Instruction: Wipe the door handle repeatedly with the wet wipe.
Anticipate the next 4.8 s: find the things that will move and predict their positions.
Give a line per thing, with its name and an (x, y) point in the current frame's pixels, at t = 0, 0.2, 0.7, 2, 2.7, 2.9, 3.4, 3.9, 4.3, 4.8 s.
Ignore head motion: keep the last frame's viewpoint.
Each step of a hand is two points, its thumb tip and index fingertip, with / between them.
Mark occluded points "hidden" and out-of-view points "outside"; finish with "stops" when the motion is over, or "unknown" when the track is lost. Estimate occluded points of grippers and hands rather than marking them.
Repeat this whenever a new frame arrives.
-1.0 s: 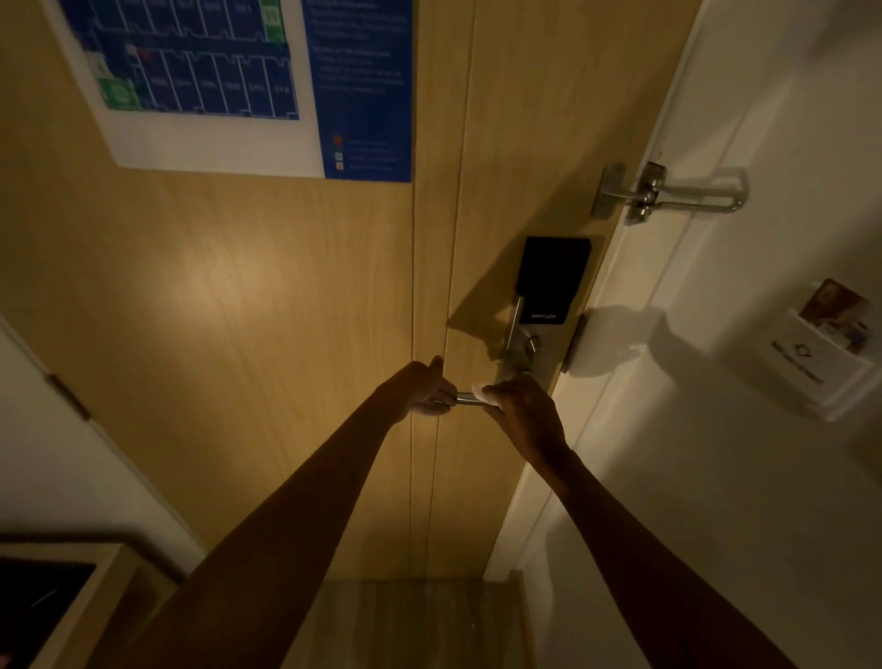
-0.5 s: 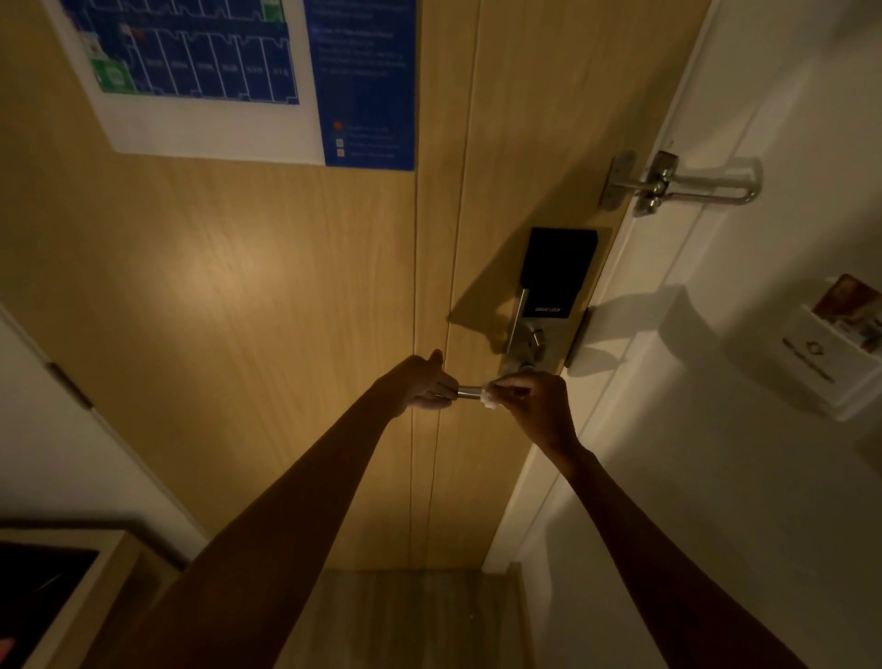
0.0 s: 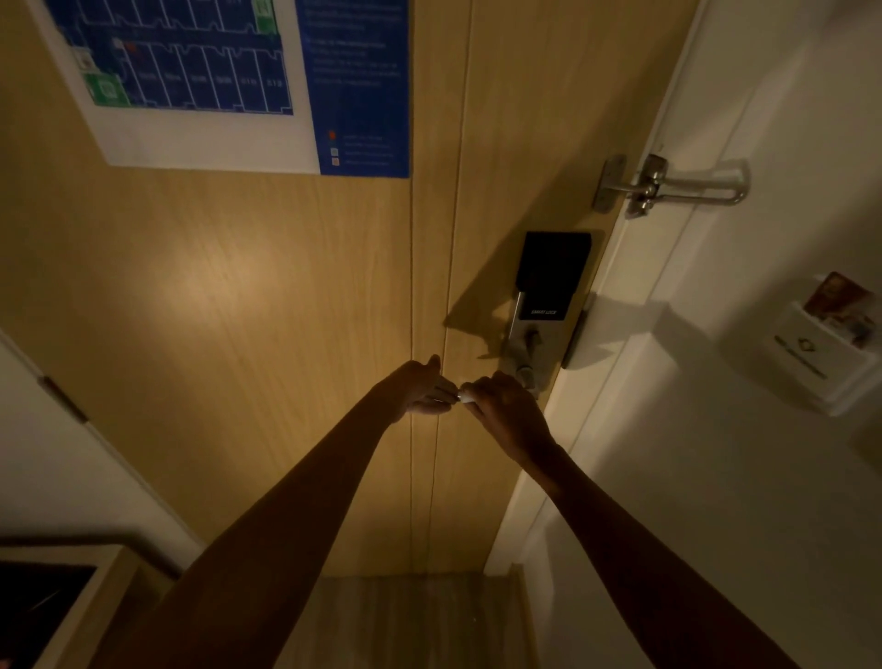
white wet wipe: (467, 396) (512, 390) (512, 421) (345, 561) (375, 488) (450, 468) (517, 346) (479, 396) (485, 398) (531, 410)
left hand: (438, 361)/(455, 396) (437, 362)/(456, 395) (447, 376)/(457, 396) (338, 577)/(318, 542) (357, 472)/(350, 462) (418, 461)/(416, 457) (446, 409)/(454, 405) (443, 403)/(455, 397) stops
right hand: (469, 412)/(469, 394) (514, 407)/(510, 389) (498, 401)/(493, 387) (353, 505)/(351, 498) (383, 444)/(382, 441) (463, 427)/(462, 421) (494, 365)/(497, 368) (478, 387)/(476, 389) (483, 381)/(484, 389) (526, 399)/(525, 386)

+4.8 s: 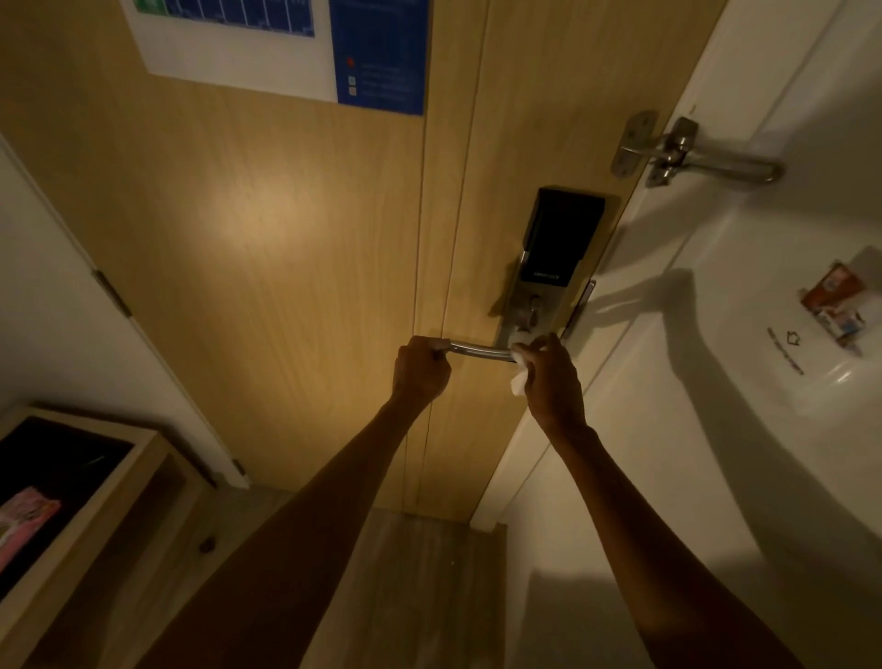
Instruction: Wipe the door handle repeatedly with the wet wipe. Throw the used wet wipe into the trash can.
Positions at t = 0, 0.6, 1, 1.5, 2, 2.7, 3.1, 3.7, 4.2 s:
white wet wipe: (520, 371) (524, 364) (457, 349) (470, 352) (520, 360) (494, 357) (418, 361) (88, 393) outside
left hand: (435, 350)/(449, 343) (438, 351)/(448, 347) (432, 355)/(448, 348) (435, 349)/(446, 345) (439, 350)/(446, 345) (439, 355)/(449, 348) (343, 333)/(358, 328) outside/(1, 398) outside
right hand: (516, 360)/(518, 347) (523, 363)/(522, 345) (462, 368)/(461, 343) (470, 362)/(470, 342) (523, 368)/(524, 344) (491, 357)/(494, 346) (402, 331)/(410, 325) (52, 354)/(84, 358) outside

